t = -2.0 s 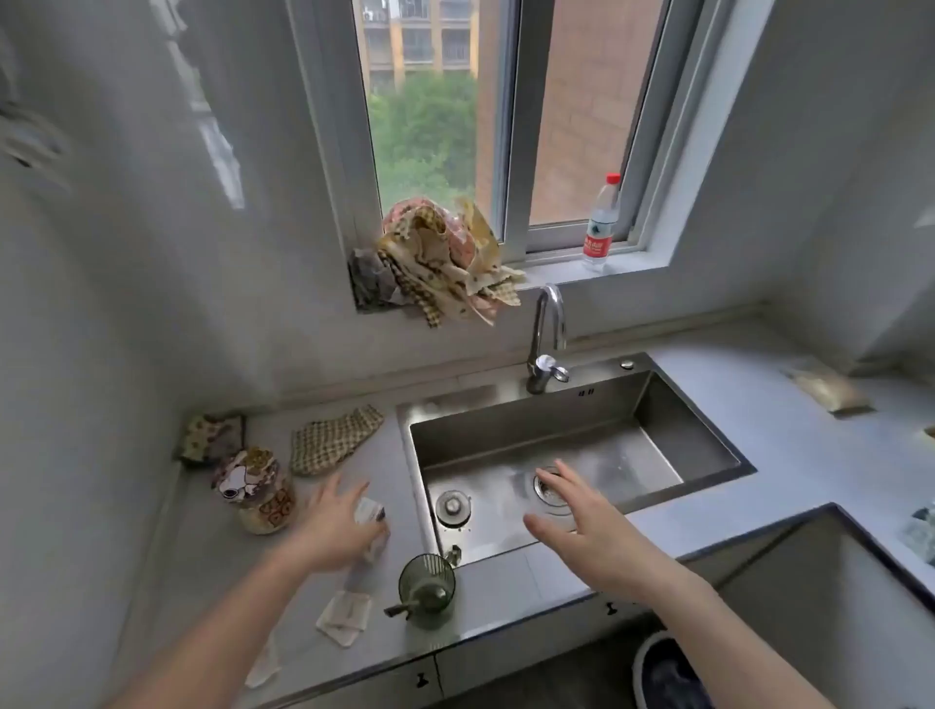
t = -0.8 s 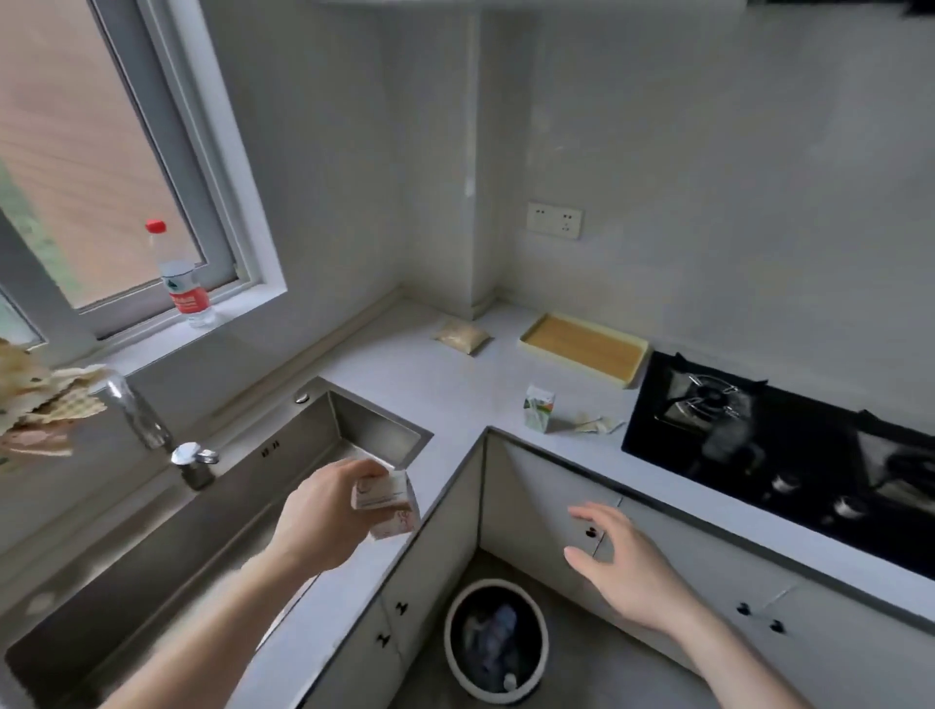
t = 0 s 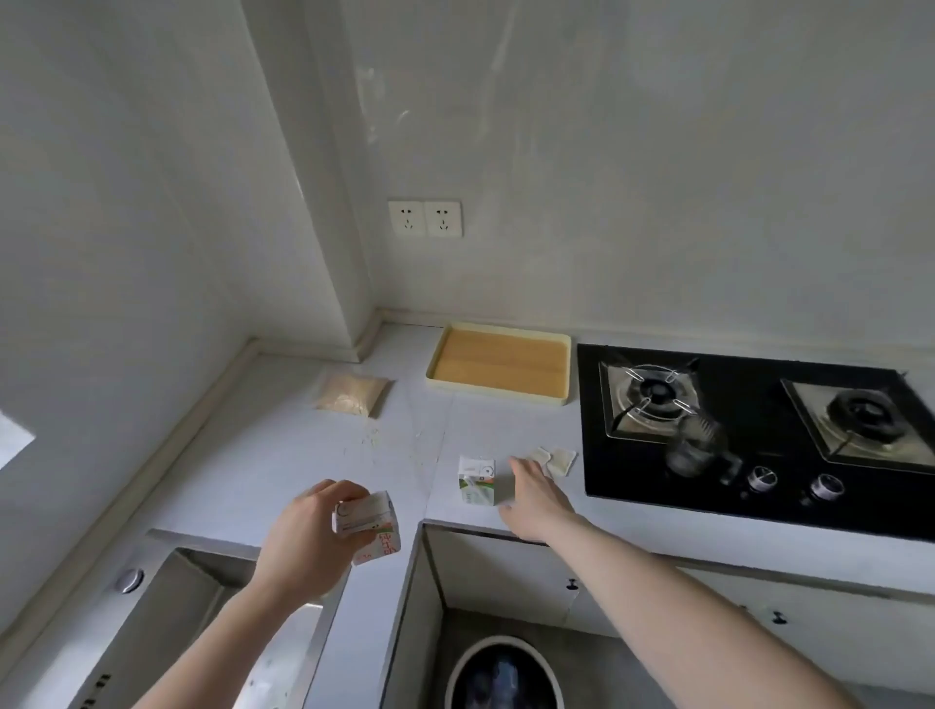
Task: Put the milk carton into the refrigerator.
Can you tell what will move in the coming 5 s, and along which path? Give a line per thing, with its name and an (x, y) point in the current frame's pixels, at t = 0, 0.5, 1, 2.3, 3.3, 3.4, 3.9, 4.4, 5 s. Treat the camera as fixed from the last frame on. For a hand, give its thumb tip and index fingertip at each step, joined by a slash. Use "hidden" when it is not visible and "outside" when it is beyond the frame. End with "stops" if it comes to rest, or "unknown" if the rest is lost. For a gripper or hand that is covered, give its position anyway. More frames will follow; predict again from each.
small white and green milk carton: (368, 526) (390, 499) (739, 523) outside outside outside outside outside outside
small white and green milk carton: (476, 481) (482, 499) (893, 596) outside outside outside outside outside outside
left hand: (368, 528)/(371, 497) (392, 505)/(394, 478) (751, 542)/(763, 506) outside outside outside outside outside outside
right hand: (507, 505)/(511, 458) (483, 486)/(492, 477) (918, 609)/(922, 589) outside outside outside outside outside outside

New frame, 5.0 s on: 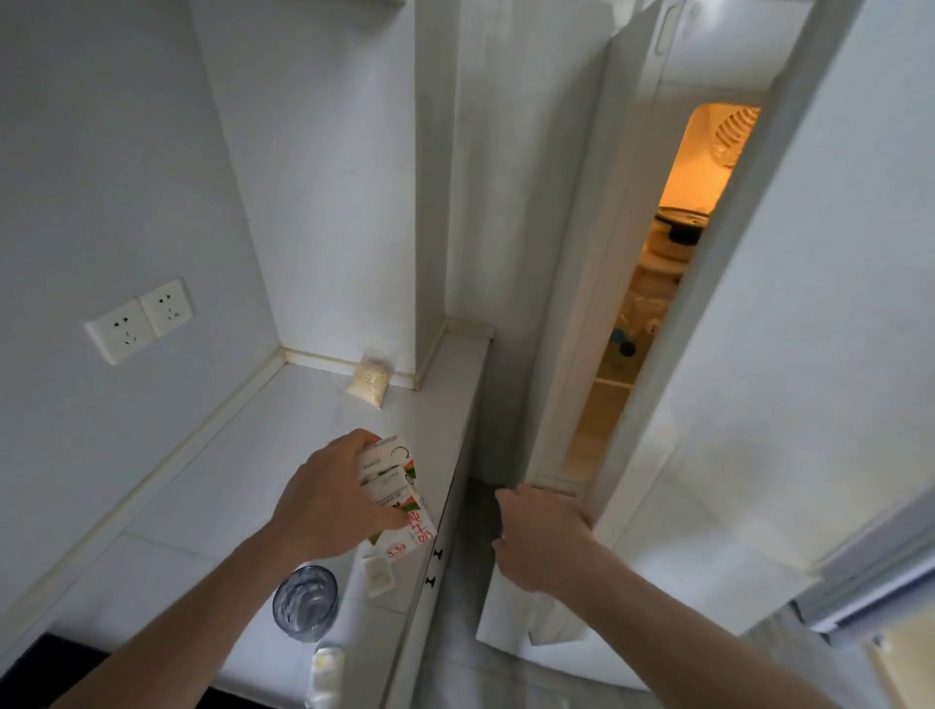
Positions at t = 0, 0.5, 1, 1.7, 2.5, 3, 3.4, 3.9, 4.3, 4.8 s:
small white and green milk carton: (400, 515) (461, 545) (559, 580) (722, 575) outside outside outside outside outside outside
small white and green milk carton: (389, 459) (449, 484) (549, 511) (679, 500) (826, 556) outside outside outside outside hidden
white refrigerator door: (782, 351) (886, 530) outside outside outside outside outside outside outside outside
left hand: (414, 521)/(389, 461) (471, 544)/(452, 480) (561, 583)/(553, 515) (709, 555)/(687, 509) (795, 514)/(801, 511) outside outside outside outside (702, 477)/(764, 467)
right hand: (497, 536)/(504, 501) (547, 613)/(582, 546) outside/(673, 665) (719, 579)/(734, 528) outside outside outside outside outside (874, 655)/outside

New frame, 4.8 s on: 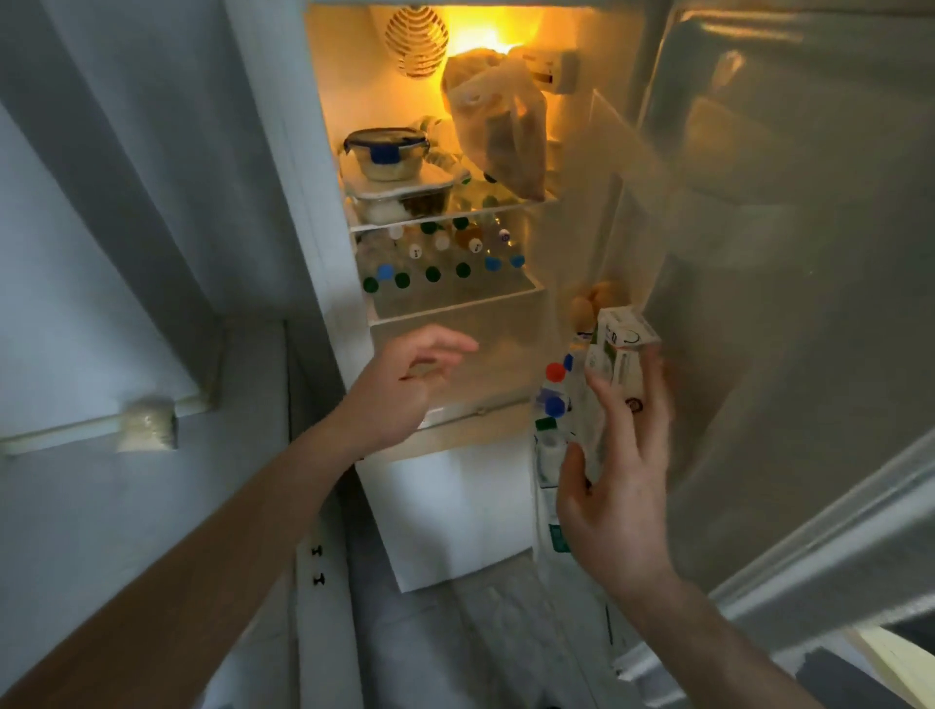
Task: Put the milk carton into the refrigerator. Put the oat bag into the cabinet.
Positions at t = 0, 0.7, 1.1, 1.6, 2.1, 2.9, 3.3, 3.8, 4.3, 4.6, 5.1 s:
small white and green milk carton: (622, 365) (453, 362) hidden hidden hidden hidden hidden hidden hidden hidden hidden
white refrigerator door: (767, 336) (578, 285) (488, 239) (442, 192) (441, 179) (381, 235) (381, 235) hidden hidden hidden hidden
clear bag of oats: (148, 428) (148, 428) (148, 428) (148, 428) (148, 428) (148, 428) (148, 428) (132, 426) (140, 432) (145, 435) outside
left hand: (443, 375)/(477, 346) (258, 419)/(274, 384) (266, 368)/(275, 323) (291, 277)/(288, 251) (304, 277)/(267, 235) (140, 669)/(139, 594) outside outside outside outside outside
right hand: (579, 449)/(588, 373) (322, 471)/(319, 384) (300, 500)/(261, 460) (426, 343)/(405, 317) (449, 312)/(429, 271) (382, 469)/(349, 433) (236, 527)/(200, 503) (136, 439)/(141, 417) unknown

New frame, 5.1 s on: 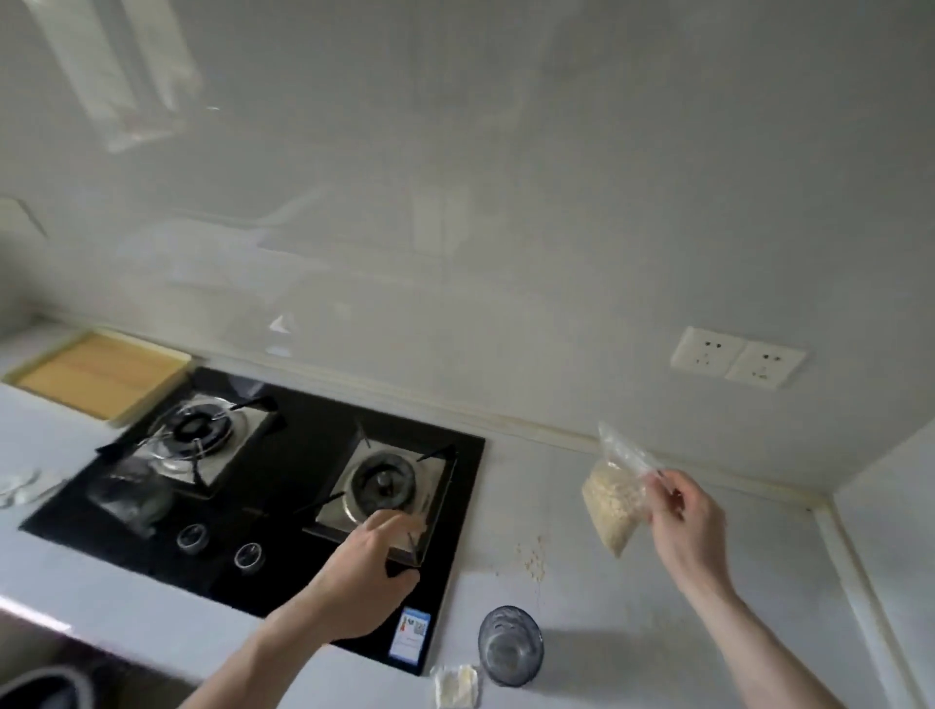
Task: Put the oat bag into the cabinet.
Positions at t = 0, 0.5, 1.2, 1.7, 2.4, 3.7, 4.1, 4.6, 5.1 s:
clear bag of oats: (615, 500) (226, 622) (244, 613) (250, 607) (148, 567) outside outside outside outside
left hand: (415, 569)/(430, 522) (133, 667)/(139, 614) (160, 625)/(164, 616) (184, 584)/(185, 598) (106, 530)/(108, 535) outside outside outside outside
right hand: (650, 483)/(653, 501) (258, 558)/(250, 540) (249, 636)/(248, 575) (253, 627)/(253, 571) (154, 568)/(203, 513) outside outside outside outside

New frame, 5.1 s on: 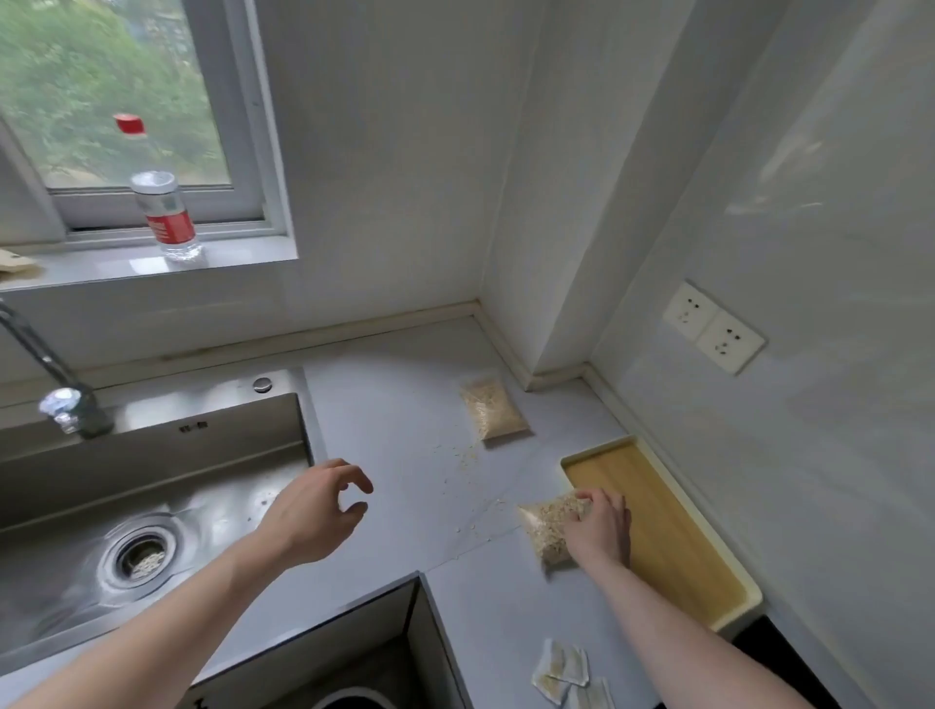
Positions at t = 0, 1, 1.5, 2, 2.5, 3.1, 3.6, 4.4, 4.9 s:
snack jar with cartoon lid: hidden outside outside outside outside outside (178, 580) (440, 499) (454, 497)
left hand: (366, 499)/(373, 491) outside outside outside outside outside (217, 584)/(260, 474) (468, 509)/(492, 452) (476, 517)/(505, 462)
right hand: (573, 517)/(574, 499) outside outside outside outside outside outside/(335, 707) (531, 622)/(555, 587) (542, 598)/(570, 567)

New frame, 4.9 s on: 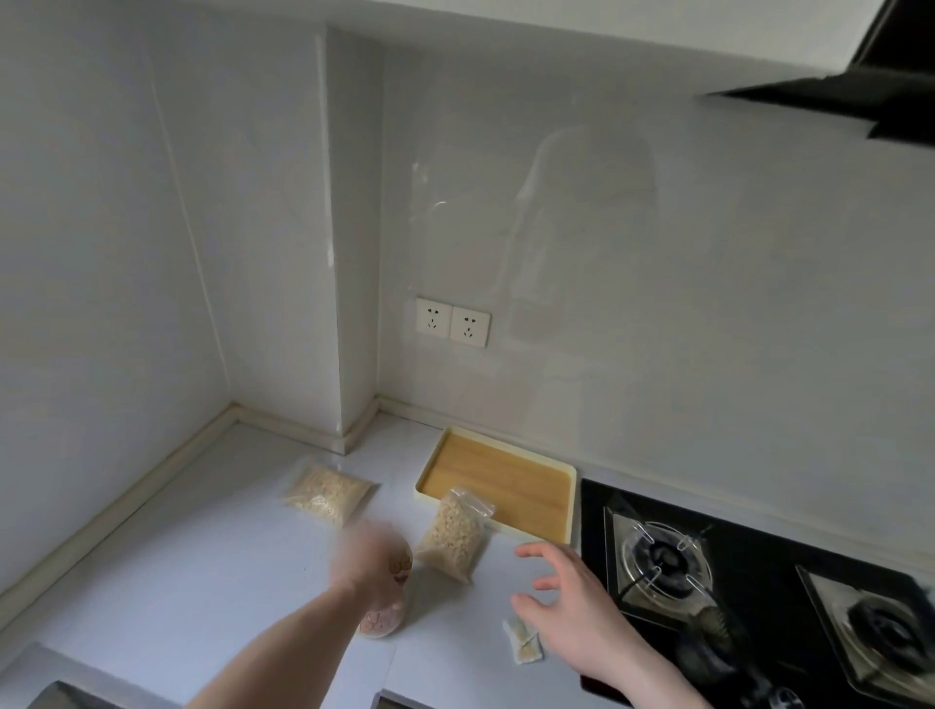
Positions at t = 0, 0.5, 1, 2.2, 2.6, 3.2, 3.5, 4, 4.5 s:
white cabinet door with black knob: (614, 32) (614, 32) (614, 32) outside hidden hidden hidden hidden hidden
left hand: (403, 591)/(391, 525) (420, 458)/(406, 388) outside outside unknown
right hand: (515, 590)/(514, 552) (504, 505)/(502, 458) outside outside outside unknown

